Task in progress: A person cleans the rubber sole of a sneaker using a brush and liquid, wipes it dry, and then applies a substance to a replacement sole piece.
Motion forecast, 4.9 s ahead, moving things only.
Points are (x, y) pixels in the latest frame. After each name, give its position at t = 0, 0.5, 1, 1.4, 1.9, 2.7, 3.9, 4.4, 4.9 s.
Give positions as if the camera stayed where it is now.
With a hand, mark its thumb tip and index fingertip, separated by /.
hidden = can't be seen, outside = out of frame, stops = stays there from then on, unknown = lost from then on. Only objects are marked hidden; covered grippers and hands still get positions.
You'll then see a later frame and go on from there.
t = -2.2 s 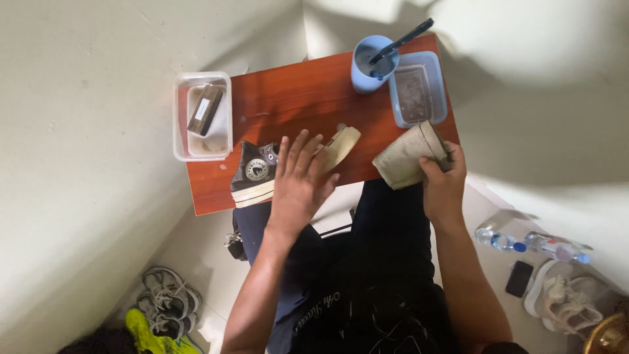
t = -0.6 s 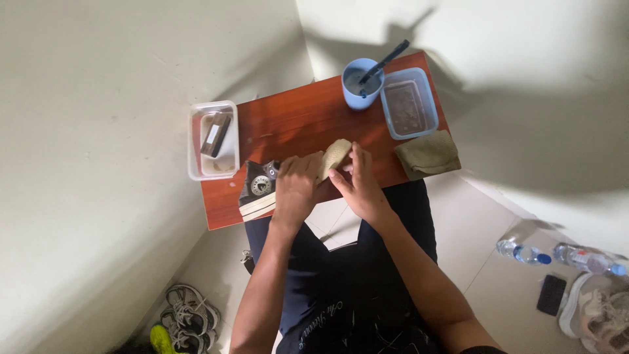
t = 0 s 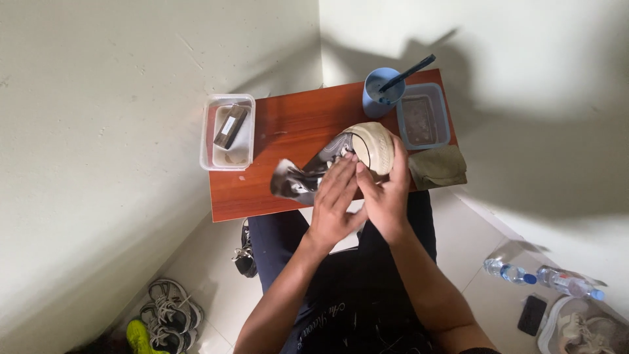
black high-top sneaker with cream sole: (332, 165) (327, 167) (323, 162) (325, 159) (325, 152) (329, 146) (346, 151) (344, 163) (343, 161)
black long-handled brush: (405, 76) (405, 76) (405, 76) (405, 76) (403, 74) (407, 109) (422, 140) (434, 127) (420, 132)
left hand: (374, 191)/(365, 172) (342, 188)/(311, 135) (337, 169)/(315, 129) (341, 161)/(323, 133) (341, 153)/(322, 125) (347, 142)/(326, 115) (368, 148)/(358, 125) (369, 158)/(350, 135) (366, 155)/(347, 135)
right hand: (352, 165)/(384, 134) (325, 184)/(328, 150) (333, 158)/(338, 118) (388, 107)/(391, 86) (406, 78)/(408, 55) (419, 131)/(426, 125) (431, 146)/(425, 143) (436, 146)/(441, 133) (427, 139)/(425, 135)

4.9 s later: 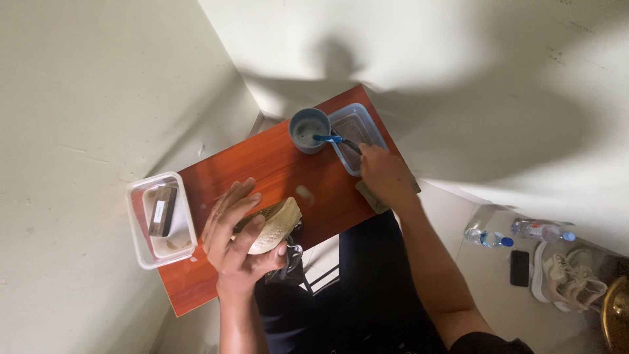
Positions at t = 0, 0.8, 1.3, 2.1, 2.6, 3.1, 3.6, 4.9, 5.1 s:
black high-top sneaker with cream sole: (277, 234) (268, 300) (278, 325) (287, 308) (286, 308) (266, 307) (262, 315) (269, 303) (259, 304)
black long-handled brush: (358, 149) (339, 247) (321, 290) (357, 270) (359, 252) (325, 259) (313, 282) (312, 267) (293, 298)
left hand: (291, 235)/(264, 221) (293, 296)/(270, 274) (309, 324)/(285, 307) (314, 312)/(295, 289) (310, 308)/(287, 289) (282, 300)/(244, 288) (278, 322)/(235, 291) (280, 306)/(244, 281) (268, 311)/(228, 283)
right hand: (366, 158)/(364, 151) (345, 246)/(343, 233) (296, 295)/(316, 285) (317, 273)/(347, 267) (327, 242)/(347, 255) (300, 264)/(318, 265) (278, 289)/(312, 285) (295, 280)/(314, 270) (270, 309)/(301, 301)

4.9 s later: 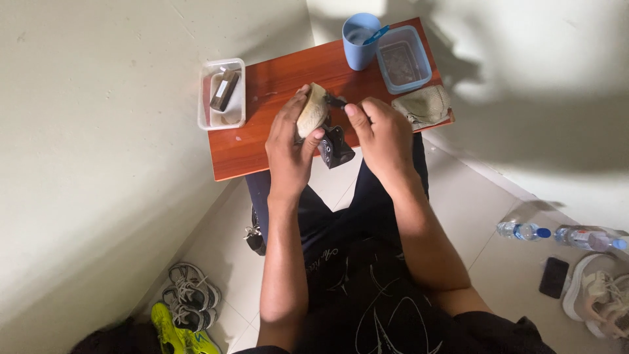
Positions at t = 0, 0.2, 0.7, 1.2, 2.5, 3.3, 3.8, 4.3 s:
black high-top sneaker with cream sole: (320, 124) (314, 119) (315, 118) (313, 117) (358, 118) (360, 116) (364, 123) (355, 123)
black long-handled brush: (362, 110) (339, 133) (349, 122) (342, 127) (420, 111) (421, 108) (438, 99) (422, 109)
left hand: (329, 129)/(308, 95) (319, 126)/(297, 89) (315, 124)/(298, 86) (315, 130)/(298, 89) (385, 133)/(365, 107) (384, 133)/(365, 107) (389, 138)/(370, 114) (381, 138)/(363, 112)
right hand: (347, 109)/(361, 125) (320, 128)/(343, 147) (333, 106)/(349, 133) (323, 119)/(348, 134) (396, 94)/(409, 129) (389, 92)/(406, 128) (411, 75)/(421, 115) (395, 85)/(408, 125)

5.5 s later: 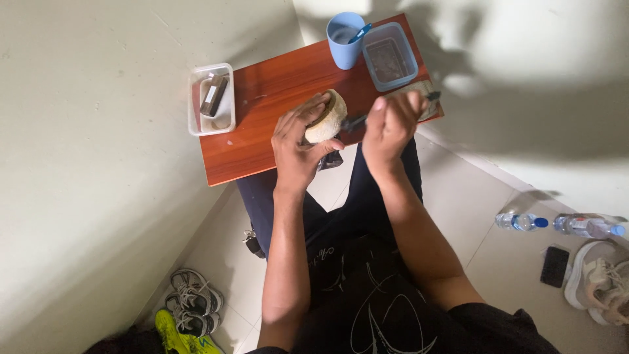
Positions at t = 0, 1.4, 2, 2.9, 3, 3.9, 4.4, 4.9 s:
black high-top sneaker with cream sole: (325, 127) (335, 129) (335, 128) (323, 129) (323, 129) (325, 131) (329, 132) (336, 134)
black long-handled brush: (390, 111) (403, 109) (399, 112) (392, 112) (385, 119) (395, 110) (394, 117) (397, 122)
left hand: (352, 147)/(326, 105) (362, 145)/(341, 116) (362, 142)/(342, 114) (348, 138)/(326, 110) (347, 139)/(326, 110) (350, 141)/(329, 114) (356, 147)/(335, 117) (361, 149)/(342, 123)
right hand: (381, 95)/(376, 120) (377, 87)/(385, 122) (374, 89)/(379, 125) (380, 90)/(376, 121) (366, 101)/(370, 132) (377, 87)/(379, 123) (369, 95)/(375, 130) (365, 101)/(379, 134)

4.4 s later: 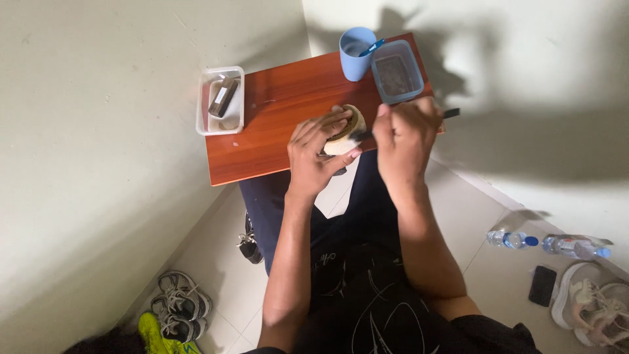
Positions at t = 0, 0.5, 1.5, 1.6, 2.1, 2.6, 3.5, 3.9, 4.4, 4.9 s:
black high-top sneaker with cream sole: (341, 136) (347, 138) (335, 135) (333, 135) (324, 128) (323, 127) (318, 118) (320, 106) (313, 104) (315, 104)
black long-handled brush: (405, 125) (407, 130) (396, 127) (383, 132) (363, 125) (364, 122) (363, 109) (372, 85) (356, 87) (371, 83)
left hand: (366, 152)/(348, 122) (370, 154)/(354, 128) (356, 146)/(339, 119) (352, 145)/(333, 118) (326, 126)/(310, 102) (325, 122)/(313, 100) (310, 111)/(303, 90) (310, 86)/(309, 75) (299, 76)/(301, 68) (303, 81)/(303, 72)
right hand: (382, 103)/(385, 137) (378, 108)/(388, 141) (381, 103)/(386, 137) (363, 109)/(372, 144) (348, 115)/(353, 133) (352, 112)/(348, 129) (345, 100)/(349, 116) (344, 86)/(351, 90) (319, 98)/(331, 94) (344, 86)/(353, 88)

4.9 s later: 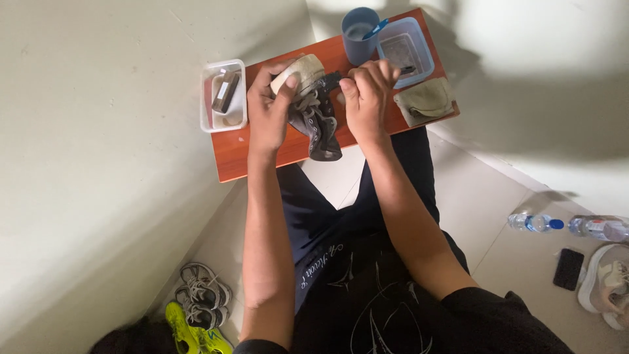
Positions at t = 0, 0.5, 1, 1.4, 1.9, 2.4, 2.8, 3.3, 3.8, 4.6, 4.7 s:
black long-handled brush: (367, 76) (354, 90) (357, 93) (362, 92) (361, 93) (346, 100) (348, 104) (353, 99) (358, 91) (339, 96) (344, 91)
left hand: (293, 80)/(294, 69) (301, 86)/(299, 72) (299, 85)/(299, 73) (295, 91)/(295, 77) (296, 94)/(298, 80) (294, 93)/(299, 78) (307, 92)/(309, 75) (304, 87)/(307, 72) stops
right hand: (337, 82)/(349, 82) (316, 104)/(332, 103) (323, 103)/(335, 99) (325, 101)/(338, 95) (325, 105)/(336, 98) (307, 117)/(321, 107) (306, 117)/(320, 109) (310, 111)/(324, 107) (331, 96)/(339, 98) (326, 96)/(328, 102) (331, 93)/(333, 97)

